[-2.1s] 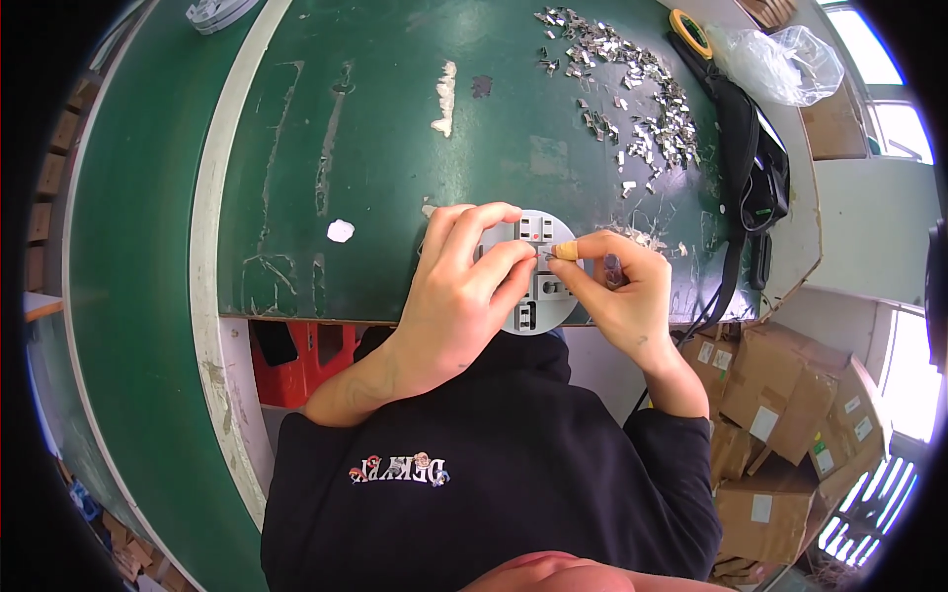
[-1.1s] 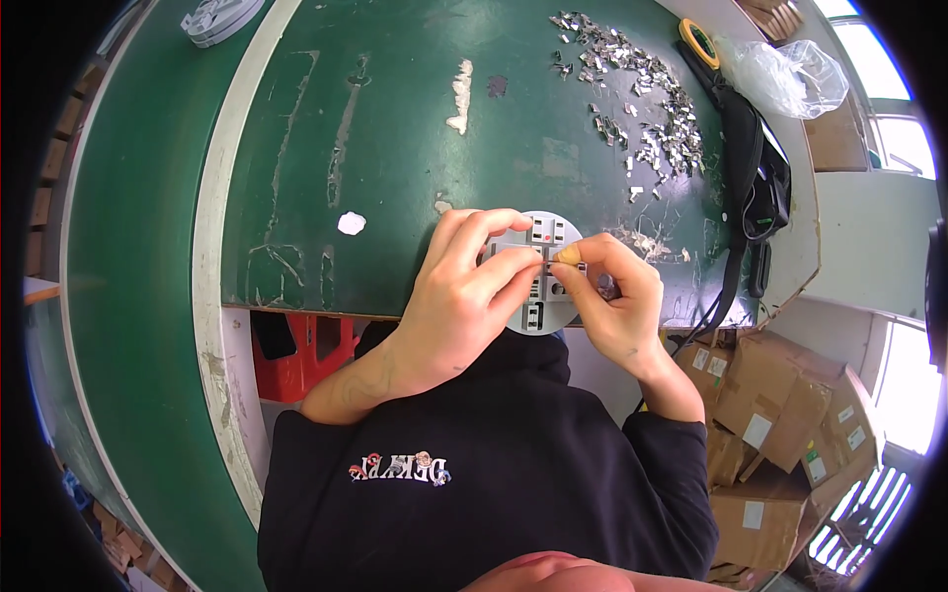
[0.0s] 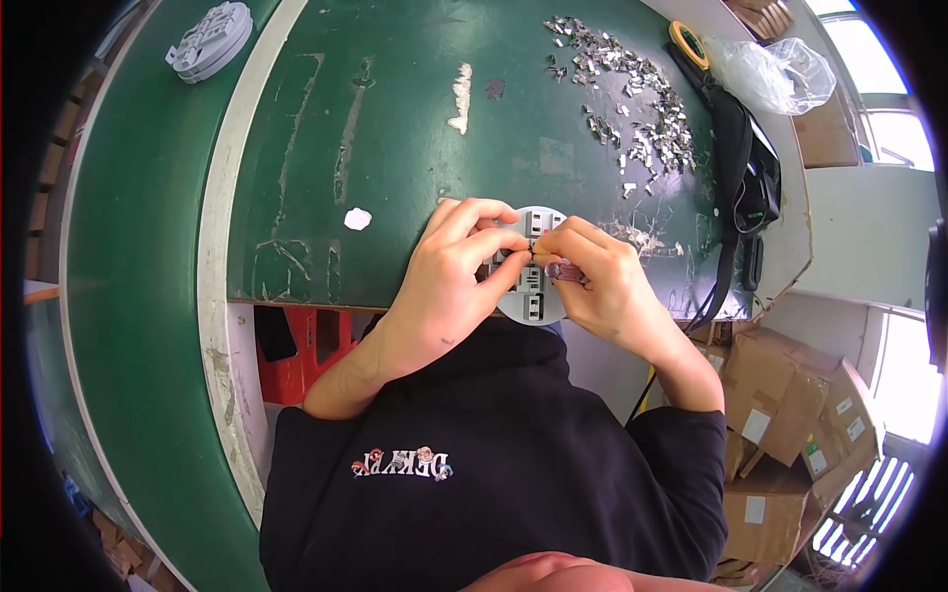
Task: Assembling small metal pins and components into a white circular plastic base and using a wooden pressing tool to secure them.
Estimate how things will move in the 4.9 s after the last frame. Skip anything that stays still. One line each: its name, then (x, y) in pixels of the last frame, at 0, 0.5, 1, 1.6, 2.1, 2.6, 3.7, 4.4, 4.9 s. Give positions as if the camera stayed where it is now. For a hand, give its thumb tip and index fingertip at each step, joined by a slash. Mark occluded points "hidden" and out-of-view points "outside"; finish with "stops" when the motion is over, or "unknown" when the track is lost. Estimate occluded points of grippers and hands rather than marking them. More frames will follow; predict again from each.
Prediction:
white round plastic base: (532, 265) (530, 266) (538, 276) (532, 261) (317, 258) (128, 311) stops
white round plastic base: (206, 37) (206, 37) (206, 37) (206, 37) (206, 37) (178, 114) (521, 226) (529, 226) (521, 222)
white round plastic base: (215, 52) (215, 52) (215, 52) (215, 52) (215, 52) (187, 129) (357, 157) stops
small screwdriver-like pressing tool: (564, 272) (563, 266) (706, 228) (640, 271) (659, 182) (696, 152) (647, 184) (638, 219) (653, 222)
left hand: (516, 261)/(522, 248) (516, 260)/(522, 247) (531, 296)/(533, 218) (536, 322)/(539, 208) (362, 300)/(265, 197) (210, 97)/(146, 122) (514, 297)/(535, 178) (514, 295)/(526, 186) (495, 285)/(529, 206)
right hand: (558, 269)/(546, 262) (551, 261)/(546, 257) (630, 194)/(630, 240) (592, 248)/(596, 293) (707, 128)/(641, 160) (660, 137)/(636, 144) (616, 195)/(610, 177) (590, 224)/(586, 210) (596, 226)/(598, 211)

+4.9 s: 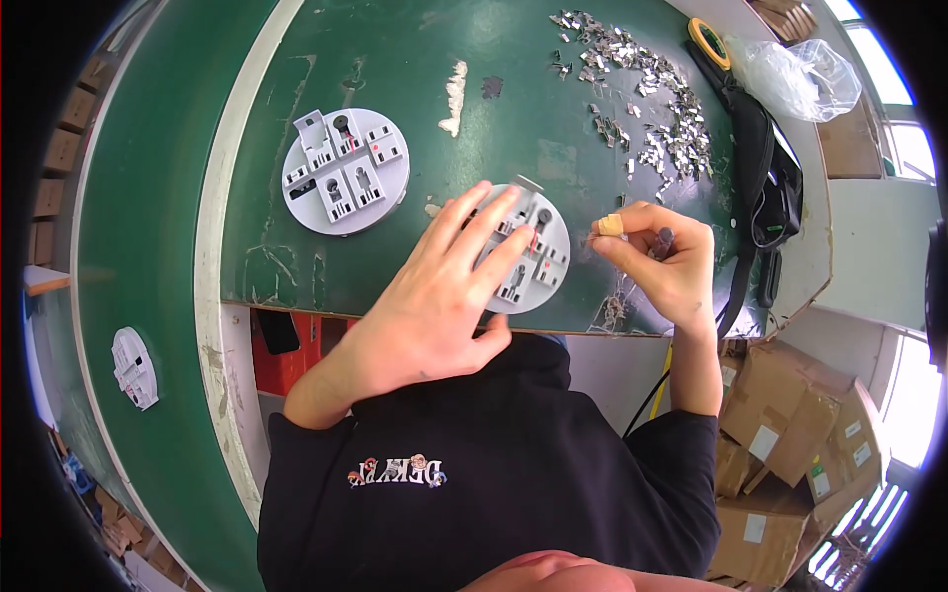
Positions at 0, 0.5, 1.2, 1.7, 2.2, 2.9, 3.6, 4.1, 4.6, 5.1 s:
white round plastic base: (508, 249) (522, 256) (525, 274) (528, 275) (525, 276) (525, 278) (521, 280) (516, 279) stops
small screwdriver-like pressing tool: (659, 244) (629, 271) (631, 264) (624, 262) (627, 258) (623, 258) (610, 256) (578, 284) (561, 299) (563, 293)
small metal clip: (590, 237) (579, 242) (561, 252) (561, 248) (561, 244) (557, 249) (543, 252) (530, 255) (523, 264) (523, 263)
left hand: (488, 304)/(524, 224) (514, 317)/(505, 251) (510, 273)/(522, 256) (486, 279)/(503, 268) (503, 280)/(518, 273) (512, 275)/(526, 262) (516, 273)/(530, 262) (501, 266)/(518, 255) stops
right hand: (597, 245)/(600, 230) (586, 256)/(590, 245) (576, 263)/(573, 252) (578, 257)/(569, 250) (579, 255)/(571, 247) (573, 255)/(568, 249) (558, 260)/(556, 253) (545, 269)/(543, 262) (546, 272)/(536, 267) (544, 273)/(538, 268)

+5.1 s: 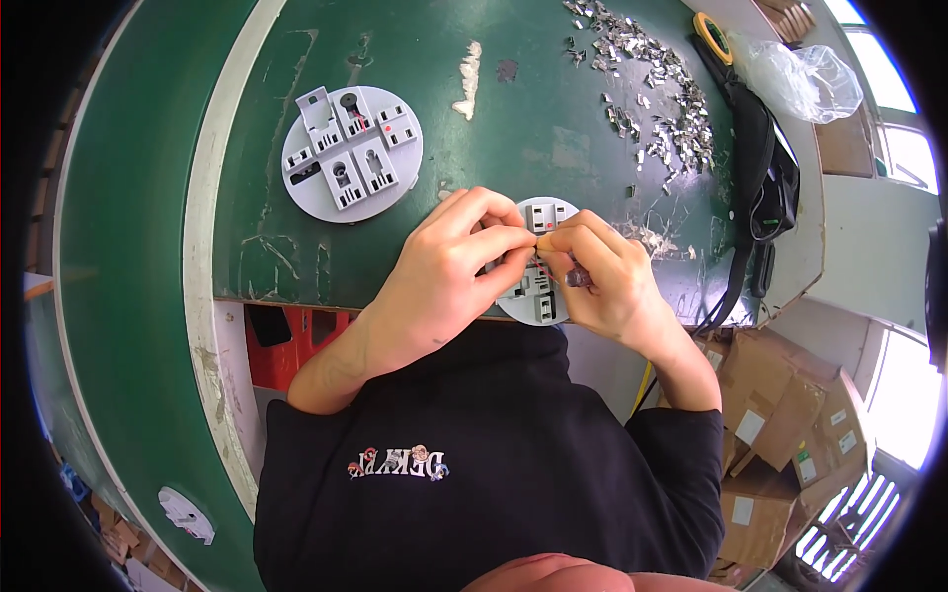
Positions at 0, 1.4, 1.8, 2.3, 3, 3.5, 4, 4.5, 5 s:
small screwdriver-like pressing tool: (578, 277) (686, 215) (662, 231) (629, 283) (613, 270) (584, 275) (579, 275) hidden hidden
small metal clip: hidden hidden (603, 210) (564, 251) (553, 248) (536, 249) (534, 247) hidden hidden
left hand: (511, 254)/(531, 242) (536, 305)/(544, 216) (530, 265)/(542, 254) (536, 262)/(539, 256) (524, 263)/(528, 255) (519, 262)/(519, 253) (516, 260)/(517, 250) (540, 312)/(549, 194) (530, 316)/(544, 194)
right hand: (558, 256)/(553, 251) (660, 195)/(656, 194) (618, 222)/(617, 210) (575, 262)/(574, 252) (568, 255)/(564, 246) (560, 259)/(556, 253) (554, 256)/(550, 249) (687, 230)/(652, 295) (669, 237)/(647, 291)

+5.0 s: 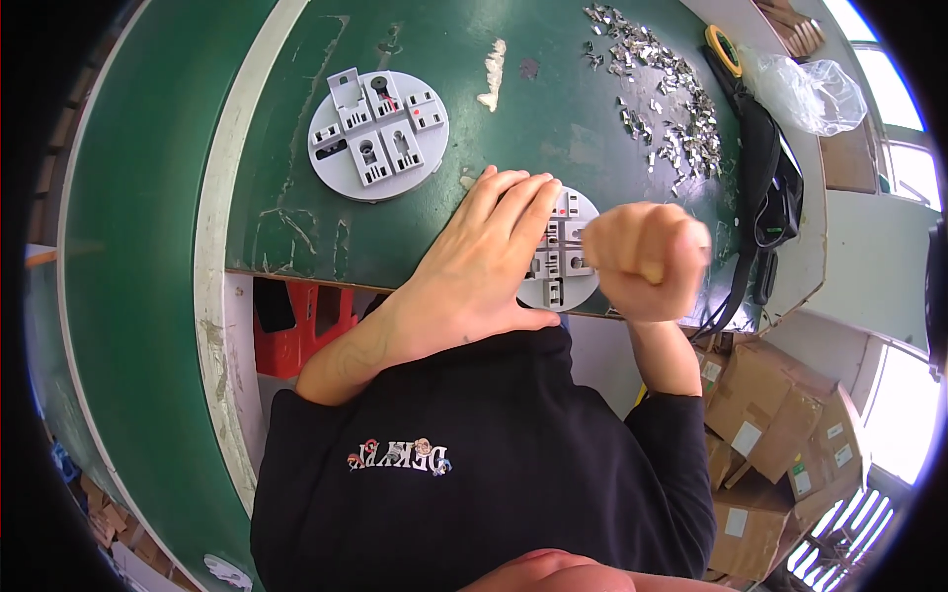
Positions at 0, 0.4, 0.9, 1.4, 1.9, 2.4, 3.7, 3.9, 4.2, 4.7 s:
white round plastic base: (548, 247) (253, 181) (144, 207) stops
white round plastic base: (378, 135) (378, 135) (394, 134) (509, 200) (563, 215) (558, 208) (551, 215) (547, 218) (546, 218) (542, 223)
small screwdriver-like pressing tool: hidden hidden (693, 185) (683, 224) (660, 214) (628, 245) (639, 203) (632, 211) (623, 211) (601, 233)
small metal clip: hidden hidden (649, 169) (614, 202) (596, 196) (580, 194) (571, 195) (563, 197) (555, 212) (546, 210)
left hand: (540, 307)/(560, 186) (308, 222)/(208, 132) (426, 183)/(361, 84) (522, 254)/(503, 143) (555, 223)/(560, 185) (552, 196)/(560, 185) (543, 205)/(551, 197) (537, 209)/(544, 201) (533, 214)/(542, 206) (526, 215)/(534, 202)
right hand: (681, 227)/(658, 280) (679, 157)/(677, 164) (654, 182)/(655, 174) (624, 210)/(628, 197) (601, 212)/(607, 205) (584, 202)/(596, 198) (592, 200)/(587, 192) (584, 208)/(580, 200) (580, 216)/(576, 210) (577, 222)/(570, 212)

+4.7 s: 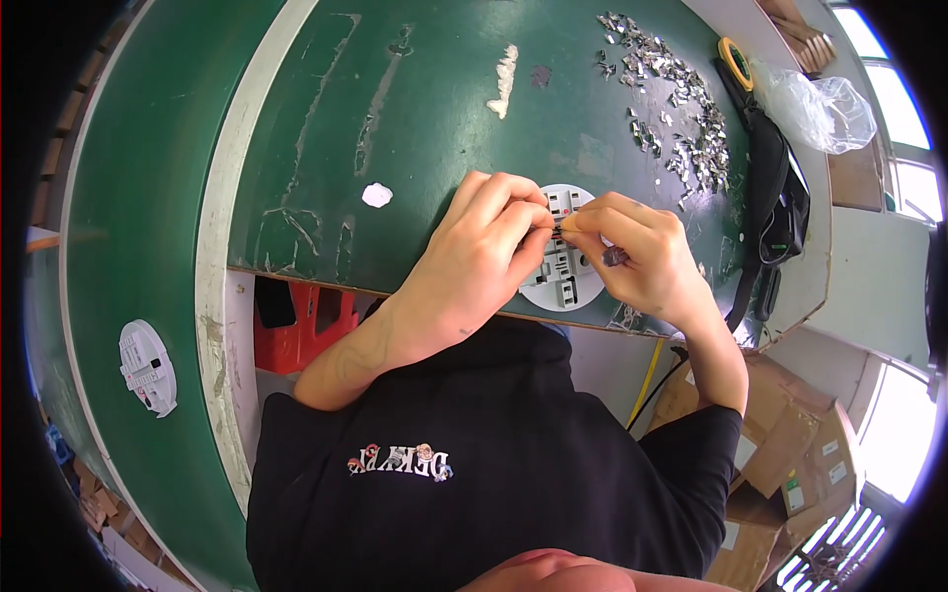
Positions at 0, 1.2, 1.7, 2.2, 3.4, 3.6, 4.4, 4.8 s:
white round plastic base: (555, 247) (562, 240) (561, 232) (570, 229) (564, 231) (567, 232) (571, 237) (572, 240)
small screwdriver-like pressing tool: (613, 256) hidden (653, 194) (684, 150) (672, 211) (671, 226) (650, 267) (643, 286)
small metal clip: hidden hidden hidden hidden (601, 214) (597, 223) (592, 233) (594, 238)
left hand: (538, 235)/(548, 224) (563, 289)/(558, 184) (558, 293)/(561, 174) (559, 287)/(564, 169) (570, 260)/(583, 183) (575, 244)/(594, 218) (561, 236)/(579, 226) (565, 239)/(580, 232)
right hand: (589, 244)/(583, 234) (691, 151)/(664, 207) (663, 140)/(617, 182) (670, 134)/(665, 123) (606, 218)/(607, 206) (599, 232)/(598, 222) (601, 247)/(612, 242) (598, 251)/(611, 249)

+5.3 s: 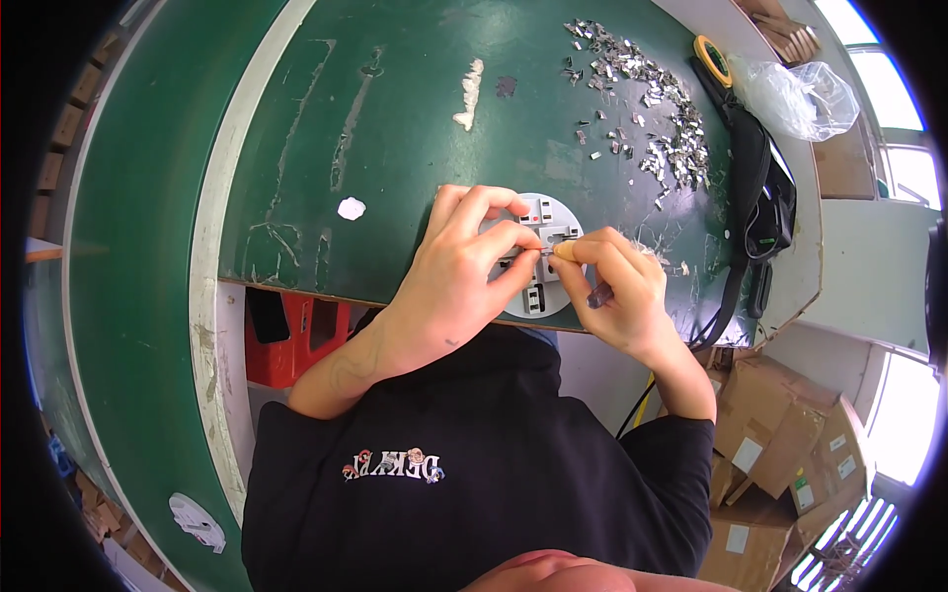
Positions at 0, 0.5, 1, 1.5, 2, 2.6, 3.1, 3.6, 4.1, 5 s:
white round plastic base: (532, 255) (526, 261) (523, 266) (522, 270) (523, 267) (526, 269) (514, 263) (145, 145) (114, 216) (114, 216)
white round plastic base: hidden hidden hidden hidden hidden hidden hidden outside outside (374, 124)
small screwdriver-like pressing tool: (600, 295) (578, 279) (561, 271) (571, 273) (577, 265) (585, 252) (651, 199) (679, 196) (679, 200) (646, 183)
small metal clip: (548, 253) (528, 250) (521, 253) (521, 254) hidden hidden hidden hidden hidden hidden
left hand: (524, 257)/(534, 249) (505, 262)/(511, 251) (504, 264)/(508, 256) (505, 271)/(511, 253) (534, 320)/(530, 208) (526, 322)/(526, 209) (501, 316)/(507, 196) (198, 146)/(135, 146) outside (353, 186)/(365, 65)
right hand: (561, 261)/(567, 257) (563, 263)/(556, 254) (556, 272)/(545, 261) (550, 259)/(552, 269) (620, 240)/(619, 298) (665, 212)/(651, 268) (694, 158)/(667, 170) (724, 165)/(708, 161) (725, 166)/(706, 176) (621, 172)/(614, 165)

